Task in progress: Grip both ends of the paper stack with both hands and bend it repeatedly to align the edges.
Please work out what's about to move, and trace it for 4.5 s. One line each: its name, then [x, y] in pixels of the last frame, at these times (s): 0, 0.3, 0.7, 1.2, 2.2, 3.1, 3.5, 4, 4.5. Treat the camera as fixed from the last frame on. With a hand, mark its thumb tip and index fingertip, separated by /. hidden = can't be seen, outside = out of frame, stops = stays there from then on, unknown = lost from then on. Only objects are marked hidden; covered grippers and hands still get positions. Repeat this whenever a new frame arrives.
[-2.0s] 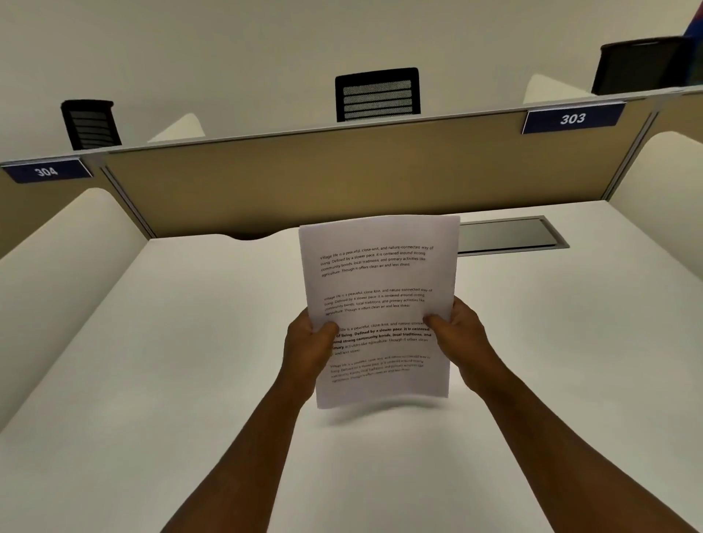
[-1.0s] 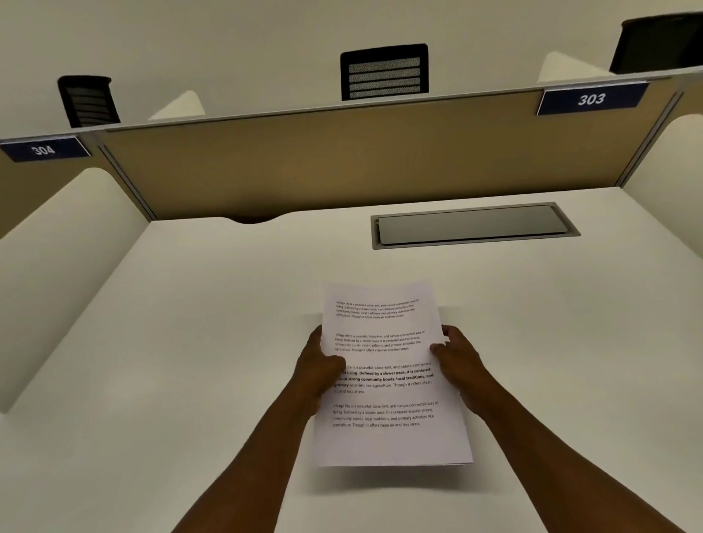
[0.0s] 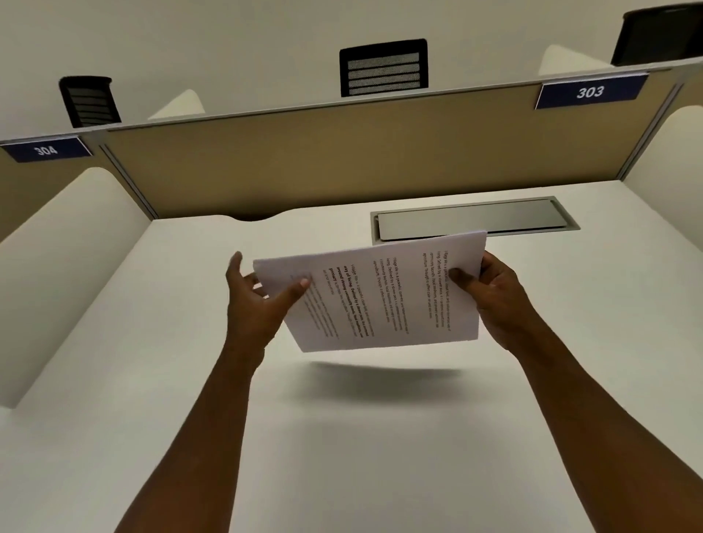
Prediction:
left hand: [306, 282]/[253, 255] [308, 304]/[303, 292] [308, 324]/[305, 303] [310, 338]/[307, 316] [350, 258]/[342, 256] [338, 300]/[332, 282] [340, 303]/[336, 286] [353, 272]/[349, 264] [298, 306]/[297, 289]
right hand: [453, 272]/[448, 259] [452, 289]/[449, 273] [453, 313]/[446, 291] [444, 319]/[439, 299] [443, 246]/[439, 233] [428, 296]/[421, 275] [424, 300]/[427, 279] [427, 253]/[427, 231] [456, 280]/[456, 267]

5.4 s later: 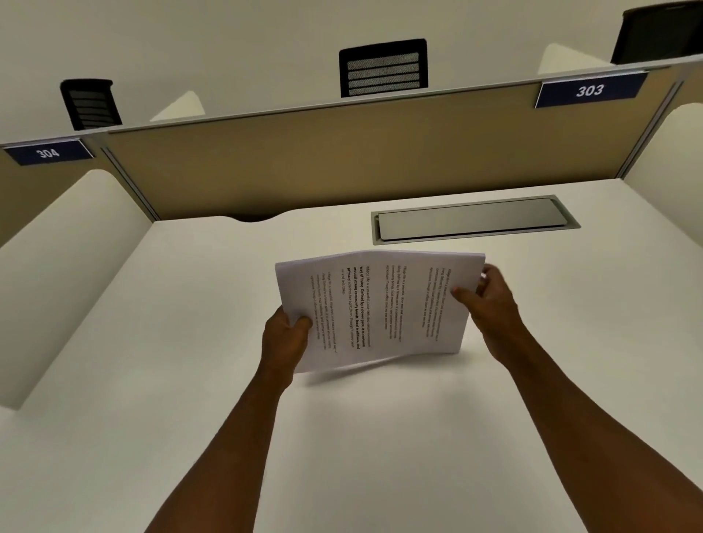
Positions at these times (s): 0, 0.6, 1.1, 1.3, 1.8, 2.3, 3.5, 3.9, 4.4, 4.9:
stack of printed white paper: [379, 308] [383, 277] [378, 273] [378, 286] [380, 285] [377, 286] [376, 301] [378, 301] [385, 292] [379, 269]
left hand: [309, 316]/[310, 302] [311, 252]/[291, 219] [326, 278]/[326, 260] [329, 292]/[326, 274] [331, 301]/[329, 282] [342, 259]/[344, 259] [305, 325]/[305, 306] [312, 323]/[311, 306] [332, 261]/[333, 259] [327, 269]/[327, 255]
right hand: [449, 290]/[462, 270] [415, 249]/[415, 246] [426, 269]/[426, 250] [423, 288]/[418, 266] [420, 296]/[420, 276] [422, 237]/[427, 198] [449, 302]/[444, 284] [445, 302]/[444, 284] [404, 260]/[407, 226] [430, 249]/[428, 233]

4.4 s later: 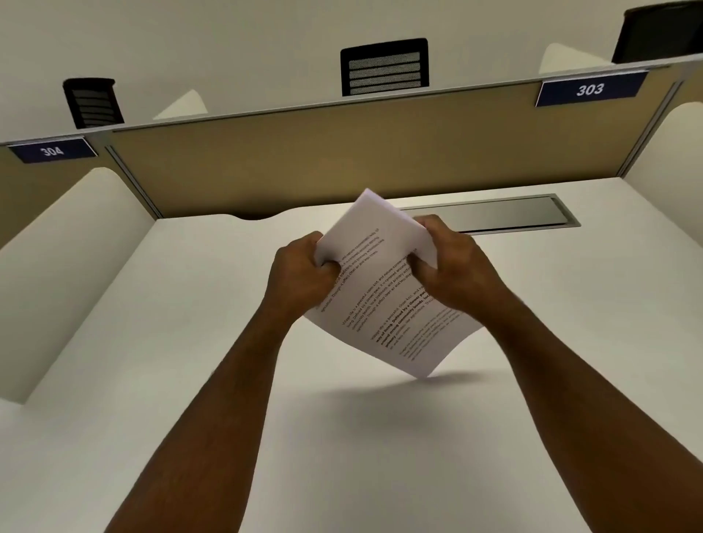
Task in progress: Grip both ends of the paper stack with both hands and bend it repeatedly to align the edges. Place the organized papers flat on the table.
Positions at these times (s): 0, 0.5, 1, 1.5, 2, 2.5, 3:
stack of printed white paper: [387, 288] [381, 265] [378, 285] [372, 292] [294, 283] [219, 266] [208, 264]
left hand: [335, 257]/[336, 255] [330, 265]/[329, 251] [336, 295]/[336, 278] [326, 308]/[331, 290] [254, 300]/[258, 285] [187, 276]/[187, 267] [182, 268]/[173, 263]
right hand: [405, 256]/[408, 223] [431, 245]/[429, 230] [422, 292]/[418, 272] [416, 294]/[414, 279] [328, 275]/[333, 262] [251, 261]/[259, 252] [233, 258]/[243, 252]

